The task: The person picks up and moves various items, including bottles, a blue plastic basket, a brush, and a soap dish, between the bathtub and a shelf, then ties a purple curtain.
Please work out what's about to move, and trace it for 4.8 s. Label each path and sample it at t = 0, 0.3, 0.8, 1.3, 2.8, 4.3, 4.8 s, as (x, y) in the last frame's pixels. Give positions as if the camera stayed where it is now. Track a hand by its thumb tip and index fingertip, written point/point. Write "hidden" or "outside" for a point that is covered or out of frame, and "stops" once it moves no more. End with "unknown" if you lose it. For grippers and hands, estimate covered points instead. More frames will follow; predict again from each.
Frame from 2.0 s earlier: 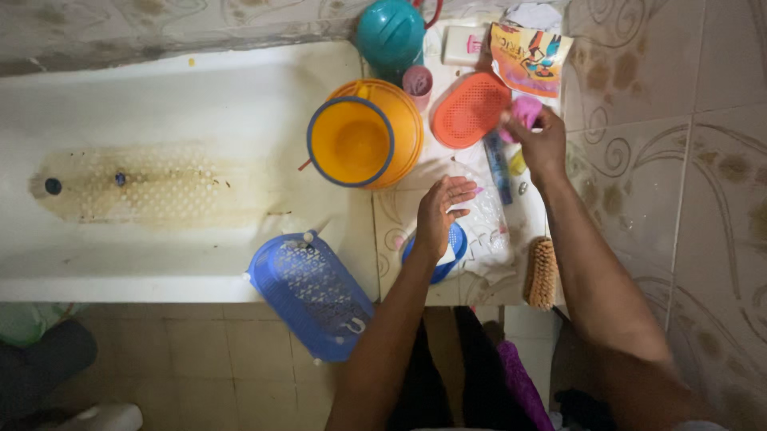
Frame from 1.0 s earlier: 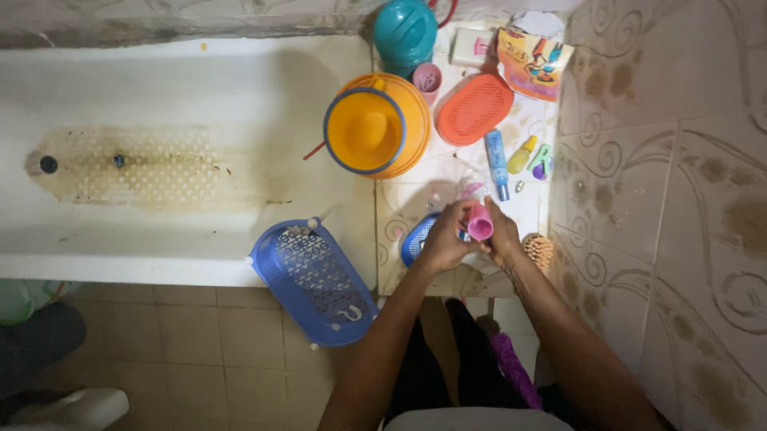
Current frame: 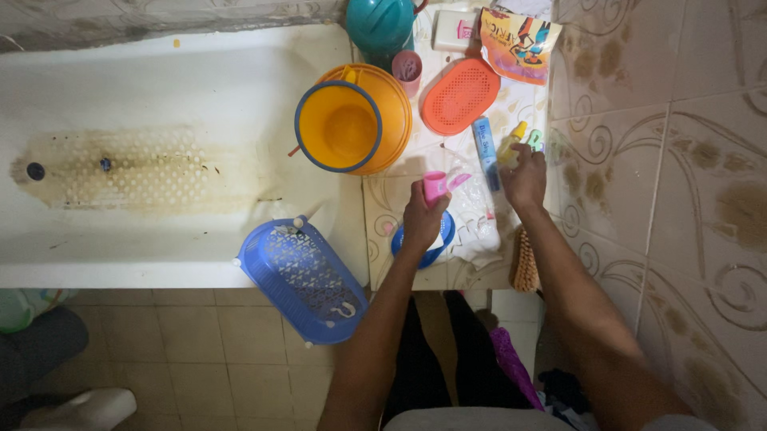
small pink plastic container: (435, 187) (436, 190) (423, 197) (396, 244) outside outside outside
slim blue spray bottle: (485, 151) (478, 134) (491, 155) (439, 318) outside outside outside
left hand: (448, 194)/(431, 184) (448, 201)/(433, 186) (435, 209)/(424, 195) (405, 252)/(392, 228) outside outside outside
right hand: (503, 167)/(516, 148) (482, 154)/(497, 145) (490, 174)/(510, 167) (450, 295)/(459, 276) outside outside outside

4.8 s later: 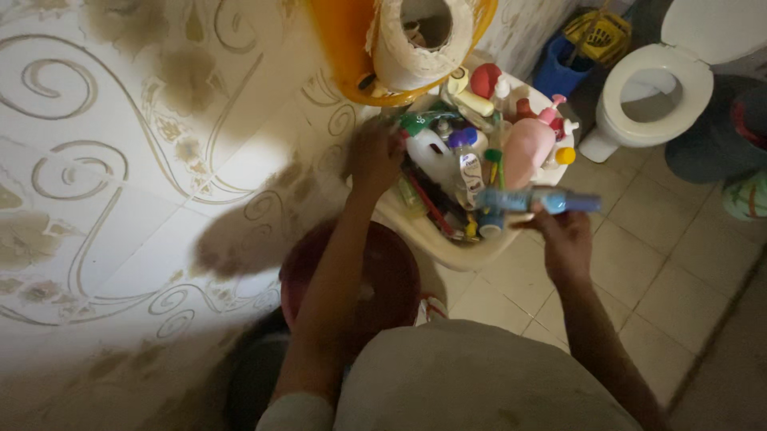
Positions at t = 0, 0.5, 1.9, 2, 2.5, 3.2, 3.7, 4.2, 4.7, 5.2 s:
small pink plastic container: (397, 140) (403, 136) (417, 28) stops
slim blue spray bottle: (537, 201) (475, 111) (604, 53) stops
left hand: (400, 144)/(392, 125) (400, 152)/(401, 140) (489, 183)/(549, 204) (536, 201)/(589, 227) (762, 317)/outside outside outside outside outside outside
right hand: (532, 207)/(535, 193) (470, 117)/(483, 109) (682, 311)/(655, 298) (726, 349)/(698, 334) outside outside outside outside outside outside

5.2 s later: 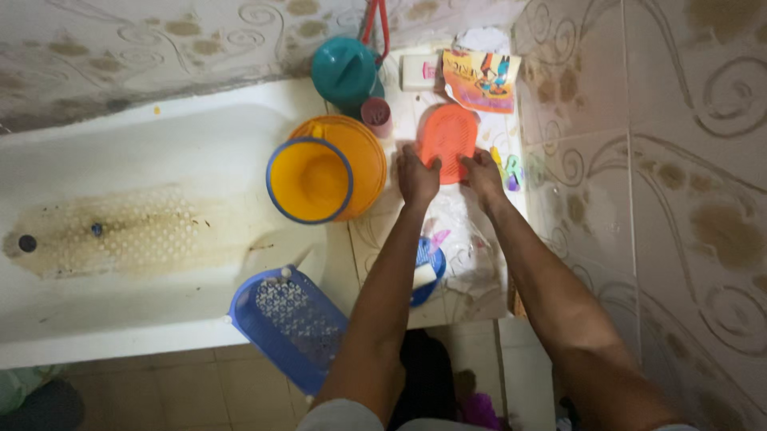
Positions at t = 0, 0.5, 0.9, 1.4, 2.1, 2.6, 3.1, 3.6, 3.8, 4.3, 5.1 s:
orange perforated oval basket: (447, 144) (455, 212) outside outside outside outside outside outside outside outside outside
left hand: (441, 158)/(414, 144) (453, 308)/(413, 247) outside outside outside outside outside outside outside outside outside
right hand: (462, 156)/(463, 149) (496, 278)/(508, 225) outside outside outside outside outside outside outside outside outside

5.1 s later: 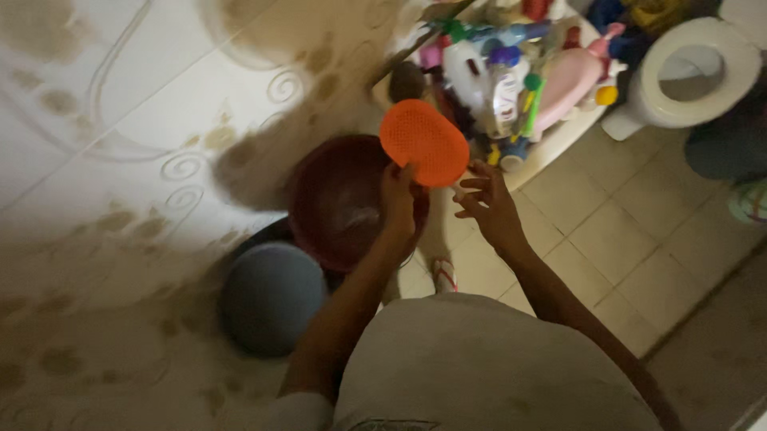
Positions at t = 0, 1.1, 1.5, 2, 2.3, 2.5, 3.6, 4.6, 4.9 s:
orange perforated oval basket: (424, 142) (429, 180) (429, 180) (429, 180) hidden hidden hidden hidden hidden
left hand: (411, 163)/(411, 159) (590, 238)/(621, 271) outside outside outside outside outside outside outside
right hand: (460, 194)/(477, 163) (709, 321)/(659, 287) outside outside outside outside outside outside outside

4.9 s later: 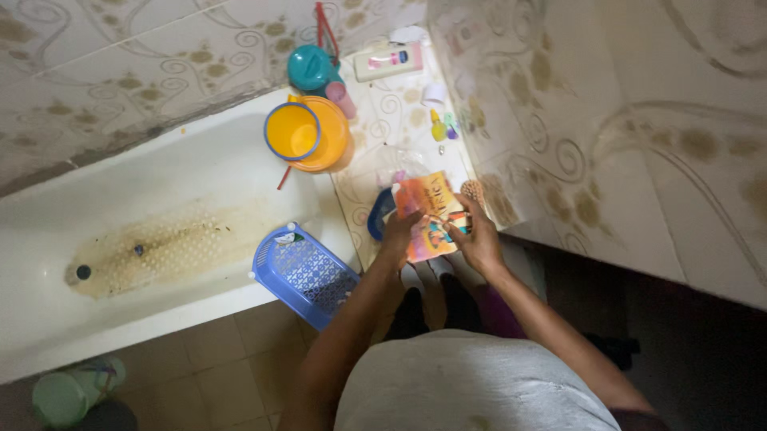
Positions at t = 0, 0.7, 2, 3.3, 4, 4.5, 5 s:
colorful orange printed packet: (429, 215) (583, 270) hidden hidden hidden hidden hidden
small yellow bottle: (437, 126) (437, 126) (436, 116) (330, 281) outside outside outside
left hand: (420, 212)/(423, 207) (465, 239)/(466, 237) (386, 143)/(399, 147) (297, 330)/(307, 316) outside outside outside
right hand: (448, 230)/(460, 200) (586, 275)/(586, 268) (437, 117)/(439, 101) (301, 317)/(300, 313) outside outside outside

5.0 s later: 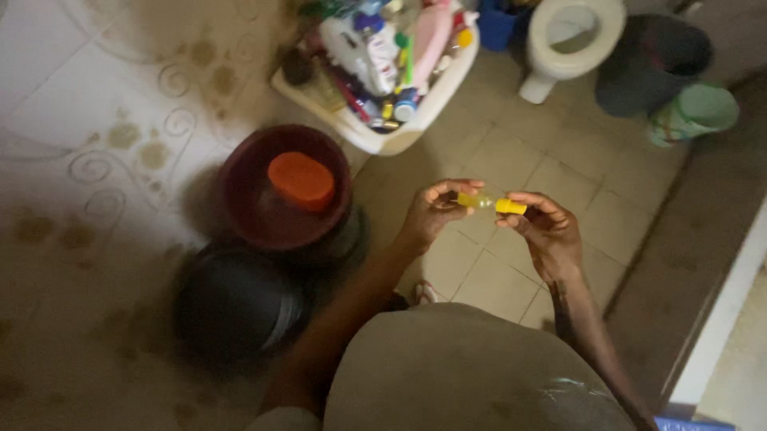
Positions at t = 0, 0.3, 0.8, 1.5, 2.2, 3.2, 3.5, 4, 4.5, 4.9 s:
orange perforated oval basket: (301, 181) (301, 181) (310, 132) (311, 137) (321, 110) hidden hidden hidden hidden hidden
small yellow bottle: (491, 204) (404, 179) (340, 113) (315, 97) (315, 97) hidden hidden hidden hidden hidden
left hand: (470, 213)/(472, 197) (392, 188)/(394, 172) (316, 142)/(317, 141) (317, 143)/(319, 143) (452, 140)/(474, 163) (755, 250)/(741, 282) outside outside outside outside
right hand: (512, 220)/(512, 200) (410, 183)/(407, 168) (338, 113)/(342, 102) (366, 136)/(368, 135) (530, 212)/(520, 210) outside outside outside outside outside

